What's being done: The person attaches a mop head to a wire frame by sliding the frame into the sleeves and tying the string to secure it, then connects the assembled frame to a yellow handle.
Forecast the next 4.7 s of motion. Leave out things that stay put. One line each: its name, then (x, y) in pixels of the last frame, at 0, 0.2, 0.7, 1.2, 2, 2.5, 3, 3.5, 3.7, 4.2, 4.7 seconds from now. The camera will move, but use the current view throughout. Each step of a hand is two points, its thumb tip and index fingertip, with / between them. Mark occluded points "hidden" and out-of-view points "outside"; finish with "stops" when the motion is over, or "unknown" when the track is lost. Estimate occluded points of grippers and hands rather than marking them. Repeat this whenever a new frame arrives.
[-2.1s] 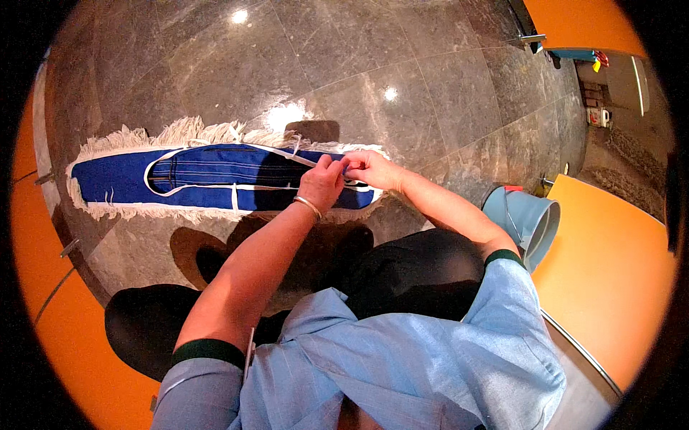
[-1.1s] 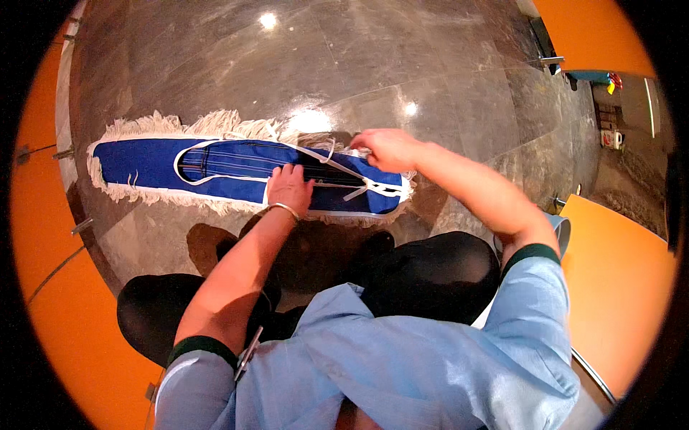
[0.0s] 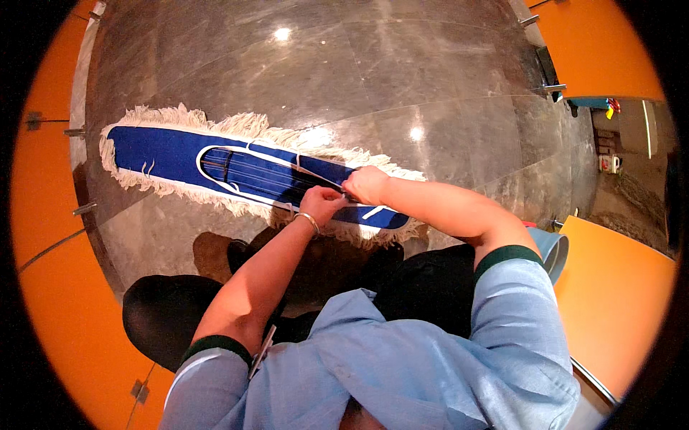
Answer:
left hand: (345, 200)/(338, 198) (341, 190)/(337, 190) (347, 194)/(350, 193) (347, 182)/(347, 194) (345, 192)/(346, 180) (344, 194)/(342, 179) (343, 191)/(343, 184) (337, 195)/(330, 197) (337, 205)/(332, 206) (335, 180)/(335, 184) (336, 179)/(339, 185)
right hand: (356, 194)/(357, 191) (362, 188)/(366, 188) (361, 197)/(364, 196) (354, 189)/(350, 183) (354, 187)/(342, 182) (354, 188)/(349, 181) (344, 187)/(343, 187) (342, 171)/(347, 170) (347, 171)/(353, 170) (354, 179)/(355, 176) (350, 180)/(340, 177)

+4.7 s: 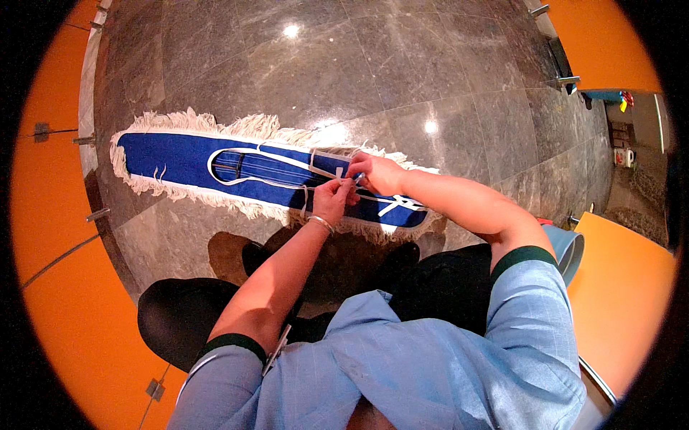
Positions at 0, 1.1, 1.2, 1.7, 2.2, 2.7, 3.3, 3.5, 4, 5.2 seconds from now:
left hand: (349, 180)/(354, 186) (354, 186)/(354, 181) (353, 186)/(354, 181) (351, 184)/(351, 180) (324, 181)/(314, 185) (309, 192)/(299, 192) (303, 173)/(306, 178) (315, 181)/(315, 173) (317, 168)/(313, 166) (308, 181)/(304, 179)
right hand: (364, 181)/(354, 177) (359, 183)/(351, 180) (359, 184)/(351, 181) (358, 184)/(356, 181) (360, 189)/(363, 180) (329, 175)/(325, 166) (319, 186)/(317, 184) (325, 185)/(328, 182) (319, 166)/(313, 153) (332, 180)/(325, 177)

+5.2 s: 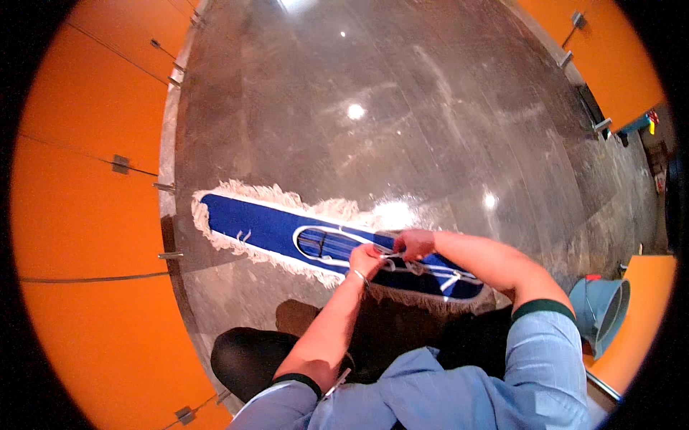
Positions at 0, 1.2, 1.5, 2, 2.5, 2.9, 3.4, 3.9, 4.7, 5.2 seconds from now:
blue fringed mop head on wire frame: (341, 247) (355, 252) stops
left hand: (383, 257)/(379, 256) (378, 256)/(377, 253) (376, 256)/(373, 256) (381, 267)/(372, 275) (372, 247)/(374, 256) (381, 253)/(379, 254) (375, 250)/(378, 249) (375, 255)/(374, 252) (377, 254)/(373, 255) (338, 265)/(338, 282)
right hand: (404, 258)/(398, 254) (376, 252)/(377, 255) (374, 248)/(375, 243) (389, 242)/(394, 241) (397, 242)/(399, 243) (380, 252)/(381, 246) (394, 249)/(397, 249) (384, 245)/(377, 245) (381, 257)/(382, 254) (404, 259)/(405, 255)

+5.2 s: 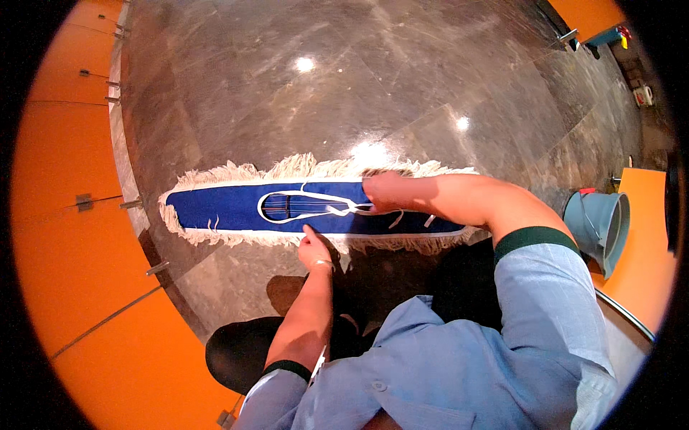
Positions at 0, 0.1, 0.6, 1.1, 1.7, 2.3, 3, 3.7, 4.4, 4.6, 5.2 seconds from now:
blue fringed mop head on wire frame: (320, 205) (322, 205) (329, 200) (363, 190) (363, 194) (362, 194) (361, 194) (357, 195) (363, 193) stops
left hand: (312, 226)/(318, 242) (304, 228)/(315, 244) (323, 222)/(329, 228) (363, 194)/(357, 193) (375, 210)/(365, 214) (383, 201)/(379, 200) (376, 191)/(377, 186) (379, 190)/(379, 191) (369, 194)/(364, 189) (368, 192)/(362, 189) (370, 192)/(365, 200)
right hand: (377, 203)/(378, 197) (385, 208)/(382, 200) (403, 193)/(399, 185) (385, 176)/(366, 167) (381, 190)/(382, 188) (386, 185)/(389, 184) (384, 197)/(376, 195) (387, 186)/(372, 186) (369, 191)/(373, 187) (368, 192)/(368, 189) (388, 173)/(392, 175)

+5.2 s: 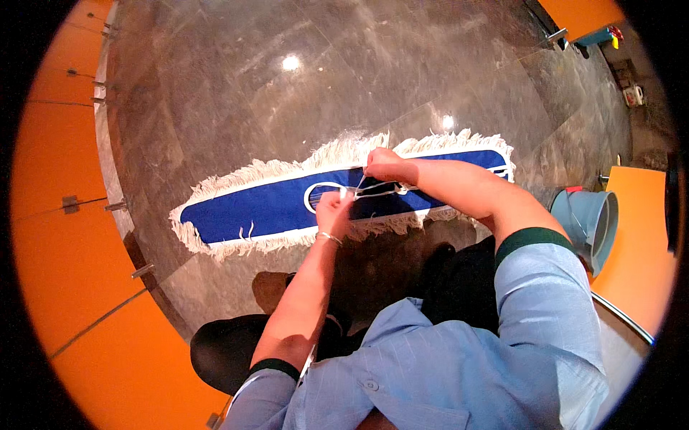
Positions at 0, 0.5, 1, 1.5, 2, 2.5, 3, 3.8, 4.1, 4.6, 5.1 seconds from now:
blue fringed mop head on wire frame: (343, 195) (346, 194) (345, 194) (345, 196) (345, 197) (345, 196) (339, 195) (322, 198) stops
left hand: (350, 192)/(346, 201) (356, 190)/(355, 192) (351, 187)/(354, 187) (350, 190)/(348, 190) (352, 194)/(351, 183) (353, 208)/(348, 210) (280, 186)/(278, 169) (238, 338)/(216, 308) (238, 342)/(232, 322) (280, 393)/(271, 384) unknown
right hand: (369, 173)/(373, 174) (352, 188)/(354, 183) (364, 184)/(366, 181) (354, 188)/(353, 184) (359, 189)/(352, 187) (361, 193)/(365, 182) (406, 158)/(400, 153) (454, 194)/(443, 163) (511, 268)/(510, 264) unknown

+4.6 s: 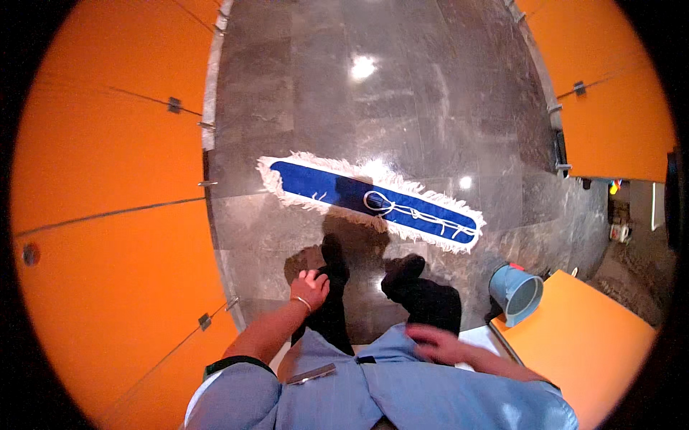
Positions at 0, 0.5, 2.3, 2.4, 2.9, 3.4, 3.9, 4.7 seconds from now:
yellow mop handle: hidden (202, 424) (200, 407) (194, 406) (193, 395) (267, 356) (306, 304) (309, 266)
left hand: (327, 282)/(323, 277) (296, 423)/(302, 421) (179, 409)/(187, 413) (174, 407)/(184, 411) unknown
right hand: (415, 353)/(408, 336) (466, 419)/(451, 403) (430, 375)/(436, 369) (433, 369)/(437, 362) (323, 305)/(325, 313) (348, 272)/(348, 275) (382, 230)/(378, 243) (376, 217)/(373, 221)

